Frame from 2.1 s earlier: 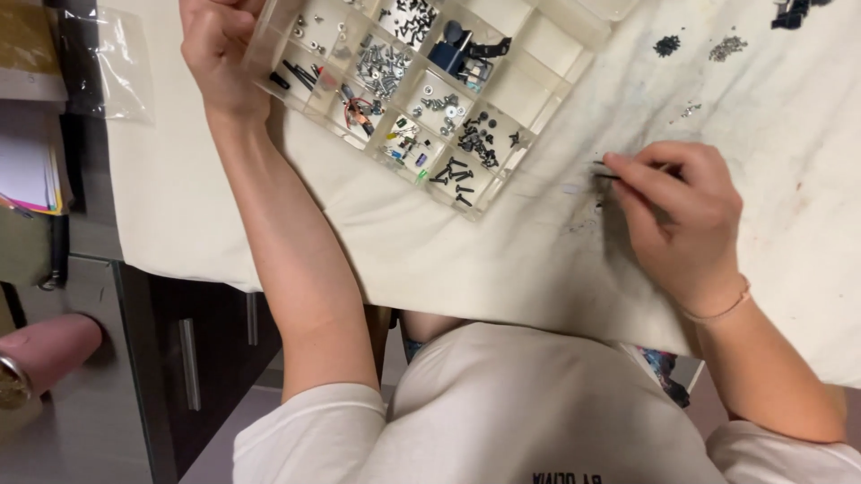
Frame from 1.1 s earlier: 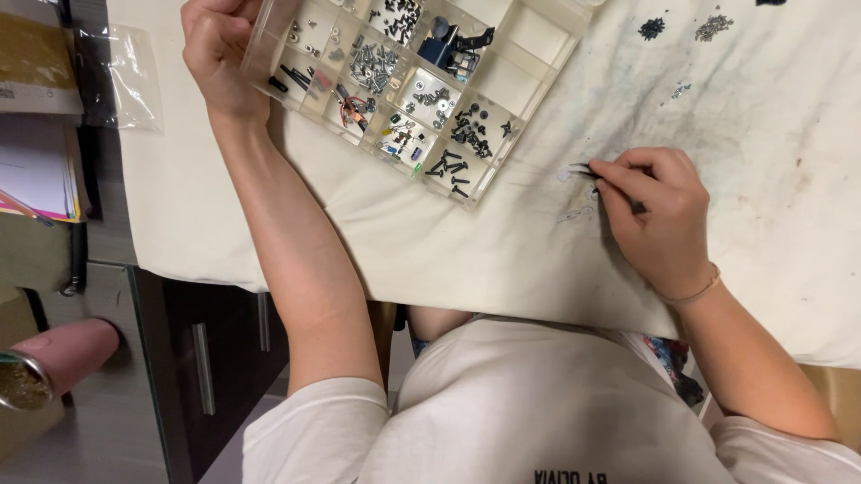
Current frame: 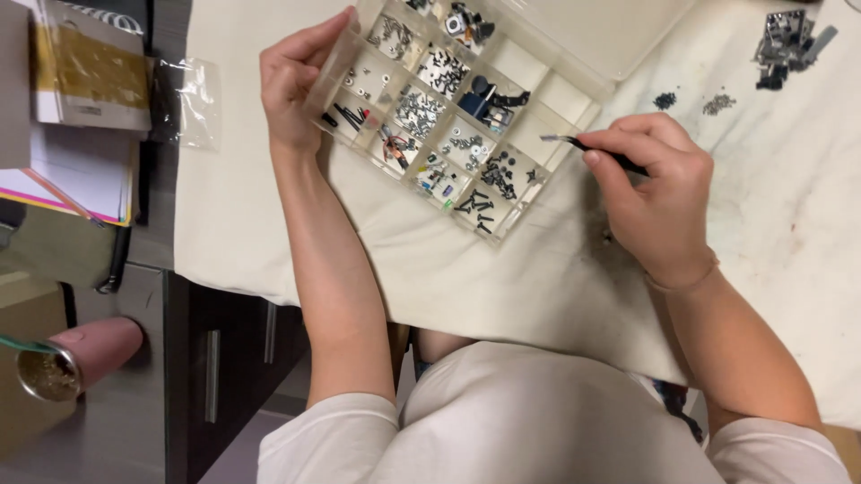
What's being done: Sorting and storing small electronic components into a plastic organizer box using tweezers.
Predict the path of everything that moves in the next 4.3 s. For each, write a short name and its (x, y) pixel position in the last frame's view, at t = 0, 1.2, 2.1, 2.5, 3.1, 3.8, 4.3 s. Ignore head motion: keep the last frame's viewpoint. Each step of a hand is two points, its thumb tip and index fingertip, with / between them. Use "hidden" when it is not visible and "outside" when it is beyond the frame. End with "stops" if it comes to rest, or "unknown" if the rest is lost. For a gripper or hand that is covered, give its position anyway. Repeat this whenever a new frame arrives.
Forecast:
black tweezers: (605, 153) (645, 253) (530, 111) (672, 212) (640, 249) (588, 144) (660, 169)
tiny dark square component: (607, 238) (607, 238) (607, 238) (607, 238) (609, 238) (538, 133) hidden
left hand: (316, 69)/(348, 21) (311, 65)/(350, 20) (320, 73)/(345, 22) (316, 68)/(290, 80) (310, 69)/(274, 74) (313, 71)/(345, 24) (317, 73)/(348, 27)
right hand: (594, 145)/(584, 136) (639, 247)/(630, 245) (537, 105)/(513, 103) (663, 206)/(664, 194) (641, 244)/(629, 242) (574, 136)/(570, 128) (650, 163)/(645, 151)

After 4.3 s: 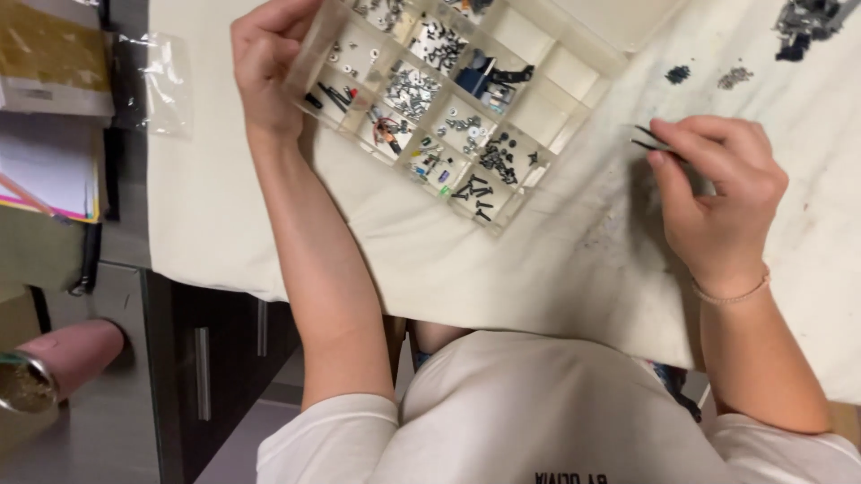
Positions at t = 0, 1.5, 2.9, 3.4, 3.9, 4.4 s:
black tweezers: (673, 148) (577, 103) (666, 224) (546, 82) (639, 238) (642, 241)
left hand: (296, 50)/outside (299, 52)/outside (289, 45)/(279, 50) (289, 49)/outside (304, 41)/(266, 64) (310, 40)/(259, 59)
right hand: (662, 141)/(657, 128) (575, 103)/(558, 87) (653, 223)/(647, 213) (554, 71)/(528, 66) (629, 239)/(613, 241) (643, 231)/(617, 242)

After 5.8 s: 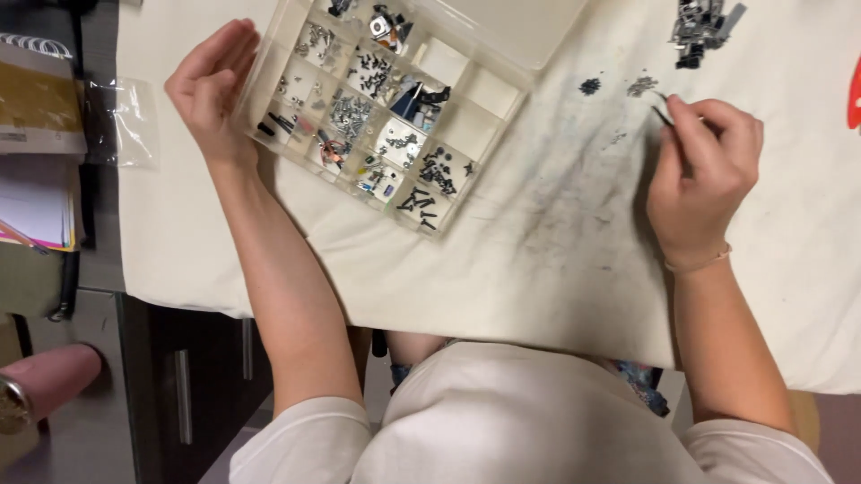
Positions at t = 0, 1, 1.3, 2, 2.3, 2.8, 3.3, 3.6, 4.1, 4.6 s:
black tweezers: (675, 128) outside outside outside outside outside (822, 107) (790, 114) (787, 117) (781, 110)
left hand: (233, 75)/(239, 22) (754, 45)/outside (721, 63)/(736, 28) (733, 170)/(754, 144) (702, 184)/(752, 188) (765, 158)/(781, 135) (736, 196)/(746, 181) (703, 182)/(742, 151) (718, 221)/(694, 218) (615, 221)/(608, 214)
right hand: (682, 125)/(671, 102) outside outside outside outside outside (824, 86)/(823, 128) (800, 119)/(793, 110) (787, 118)/(782, 96) (785, 117)/(778, 94)

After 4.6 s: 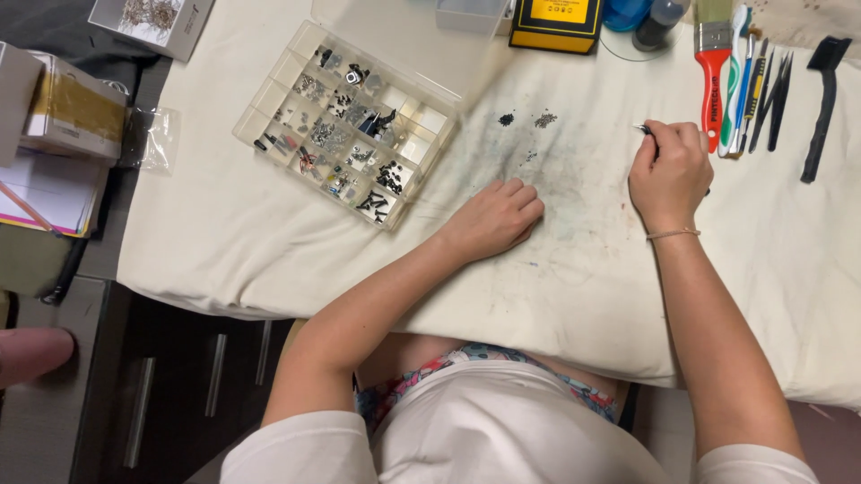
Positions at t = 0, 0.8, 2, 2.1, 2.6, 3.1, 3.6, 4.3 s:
black tweezers: (651, 134) (676, 224) (521, 177) (507, 186) (505, 197) (504, 138) (485, 130) (506, 192)
silver rectangular plate: (635, 133) (635, 133) (635, 133) (635, 133) (481, 206) (478, 139) (435, 113) (435, 113)
left hand: (533, 221)/(527, 214) (488, 199)/(480, 198) (548, 294)/(561, 243) (545, 304)/(557, 245) (546, 301)/(550, 250) (545, 306)/(563, 246) (545, 308)/(564, 245) (543, 301)/(559, 254)
right hand: (655, 140)/(646, 124) (655, 207)/(683, 195) (511, 174)/(507, 173) (494, 184)/(489, 178) (489, 191)/(486, 191) (486, 130)/(483, 129) (480, 126)/(476, 120) (500, 186)/(495, 188)

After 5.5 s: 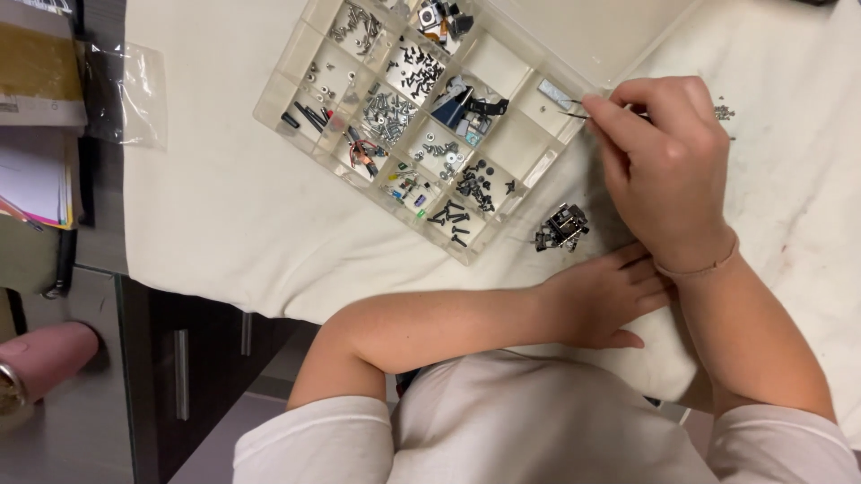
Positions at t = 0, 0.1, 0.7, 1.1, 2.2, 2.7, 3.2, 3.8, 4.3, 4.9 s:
black tweezers: (608, 116) (622, 123) (624, 234) (636, 231) (655, 216) (643, 226) (665, 265) (680, 304) (686, 285) (681, 255)
flat metal shield with cutouts: hidden hidden (567, 218) (574, 223) (591, 201) (607, 201) (629, 234) (619, 249) (598, 213) (594, 187)
left hand: (641, 350)/(681, 286) (640, 350)/(677, 286) (642, 341)/(660, 283) (645, 341)/(669, 272) (643, 343)/(674, 282) (640, 339)/(657, 291) (627, 247)/(640, 208) (630, 249)/(630, 243) (616, 252)/(603, 238) (612, 226)/(602, 210)
right hand: (603, 104)/(589, 103) (618, 114)/(603, 108) (602, 226)/(592, 219) (620, 222)/(611, 225) (637, 206)/(627, 200) (687, 241)/(646, 225) (674, 264)/(663, 262) (693, 303)/(674, 300) (698, 285)/(687, 279) (664, 251)/(665, 240)

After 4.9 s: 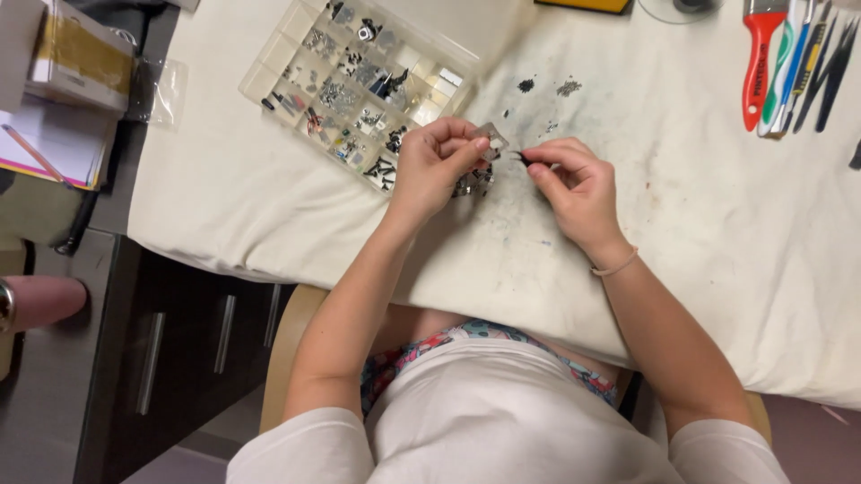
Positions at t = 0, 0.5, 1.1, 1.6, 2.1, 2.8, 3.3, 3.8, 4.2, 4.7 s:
black tweezers: (541, 163) (560, 161) (514, 86) (533, 143) (537, 142) (540, 94) (536, 120) (536, 120) (533, 120) (506, 105)
flat metal shield with cutouts: (488, 138) (517, 136) (473, 69) (445, 88) stops
small black square bracket: hidden (494, 153) (494, 153) (494, 153) (502, 150) (440, 70) stops
tiny oblong metal clip: (506, 113) (506, 113) (506, 113) (506, 113) (506, 113) (506, 113) (506, 113) (509, 111) (507, 111) (486, 95)
left hand: (486, 143)/(481, 137) (489, 151)/(483, 144) (488, 177)/(490, 177) (585, 321)/(615, 267) (584, 321)/(607, 269) (583, 320)/(595, 277) (581, 317)/(585, 283) (582, 316)/(585, 283) (577, 315)/(586, 281) (568, 317)/(591, 276)
right hand: (528, 162)/(526, 151) (548, 153)/(542, 148) (504, 77)/(495, 76) (521, 141)/(514, 134) (523, 139)/(518, 139) (531, 86)/(525, 77) (527, 118)/(523, 110) (527, 118)/(523, 110) (523, 115)/(521, 110) (503, 105)/(499, 96)

